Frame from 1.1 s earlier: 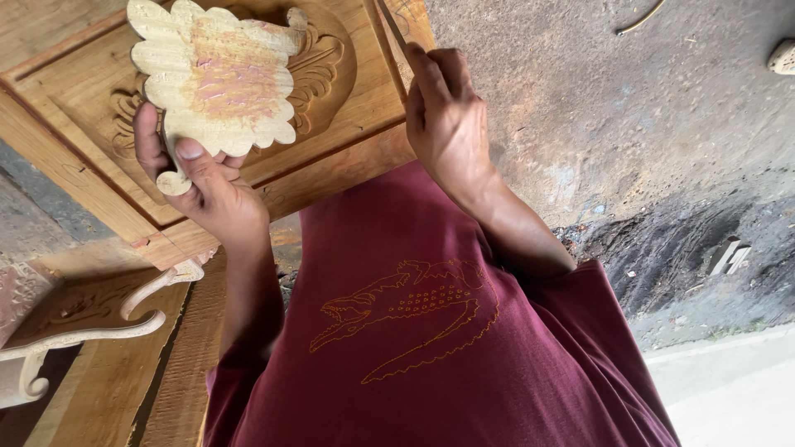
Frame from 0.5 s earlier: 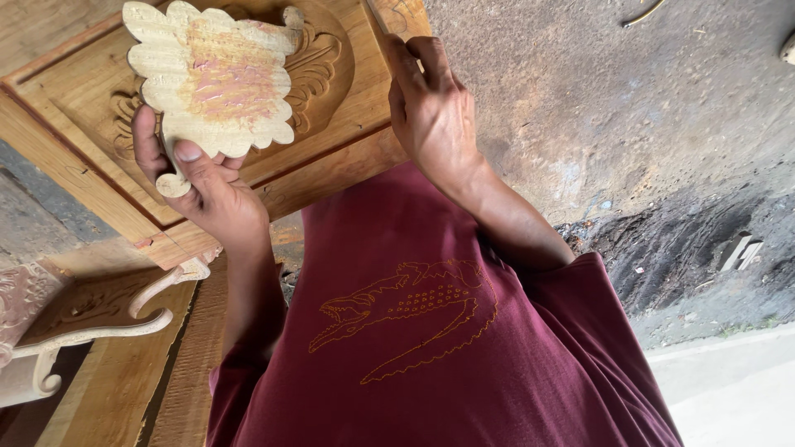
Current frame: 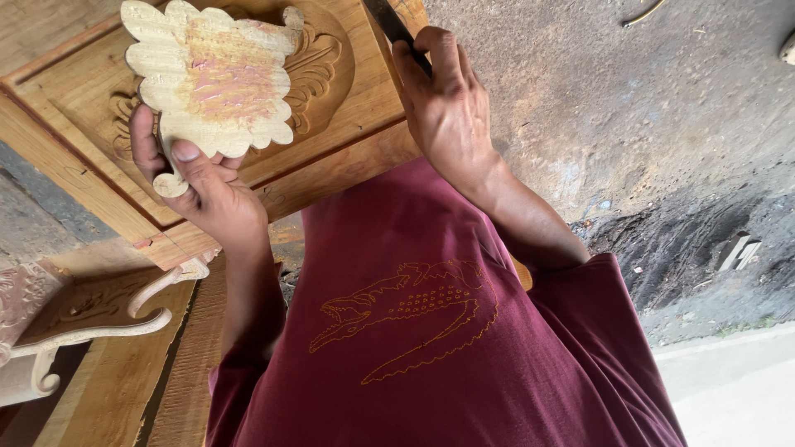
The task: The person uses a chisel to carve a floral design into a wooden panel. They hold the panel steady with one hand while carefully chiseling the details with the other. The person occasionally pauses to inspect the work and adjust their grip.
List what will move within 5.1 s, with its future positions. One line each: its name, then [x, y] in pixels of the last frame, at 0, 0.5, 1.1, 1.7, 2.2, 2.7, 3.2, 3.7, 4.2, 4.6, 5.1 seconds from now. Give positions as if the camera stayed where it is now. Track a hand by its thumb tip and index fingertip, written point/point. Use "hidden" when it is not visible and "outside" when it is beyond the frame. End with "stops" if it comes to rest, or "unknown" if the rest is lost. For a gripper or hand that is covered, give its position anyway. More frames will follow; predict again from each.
scalloped pale wooden piece with pink putty: [214, 79] [212, 74] [214, 73] [212, 77] [223, 77] [188, 68] stops
flat metal blade tool with dark handle: [395, 29] [393, 23] [397, 29] [383, 56] [324, 99] [415, 41] [393, 39] [377, 40] [389, 28] [382, 29] [390, 28]
left hand: [178, 149]/[141, 116] [178, 149]/[142, 118] [180, 146]/[146, 113] [175, 144]/[140, 107] [173, 134]/[144, 98] [145, 140]/[111, 101] [140, 131]/[118, 92] [138, 133]/[117, 91] [142, 133]/[121, 94] stops
right hand: [404, 62]/[400, 44] [406, 56]/[400, 39] [411, 64]/[402, 44] [428, 87]/[411, 67] [369, 126]/[359, 121] [456, 75]/[434, 51] [425, 96]/[413, 51] [415, 100]/[394, 58] [425, 87]/[406, 45] [413, 85]/[401, 48] [419, 84]/[407, 47]

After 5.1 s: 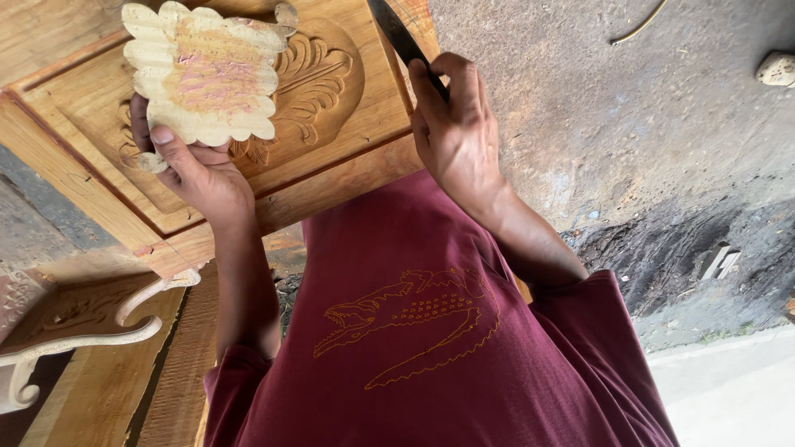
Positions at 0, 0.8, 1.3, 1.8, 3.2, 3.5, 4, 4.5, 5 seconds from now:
scalloped pale wooden piece with pink putty: [204, 75] [202, 75] [200, 75] [202, 74] [206, 76] [207, 83] [208, 83] [207, 78] [222, 85]
flat metal blade tool with dark handle: [405, 45] [408, 59] [395, 47] [405, 48] [417, 67] [414, 68] [397, 45] [432, 85] [461, 68]
left hand: [156, 135]/[139, 96] [154, 134]/[135, 94] [155, 135]/[134, 92] [156, 134]/[135, 92] [159, 137]/[138, 94] [158, 140]/[142, 99] [161, 140]/[143, 101] [155, 138]/[148, 94] [172, 148]/[161, 96]
right hand: [430, 98]/[421, 63] [443, 104]/[426, 78] [423, 96]/[417, 63] [430, 104]/[420, 68] [444, 116]/[433, 89] [435, 127]/[438, 78] [428, 115]/[424, 68] [471, 125]/[453, 100] [482, 102]/[482, 85]

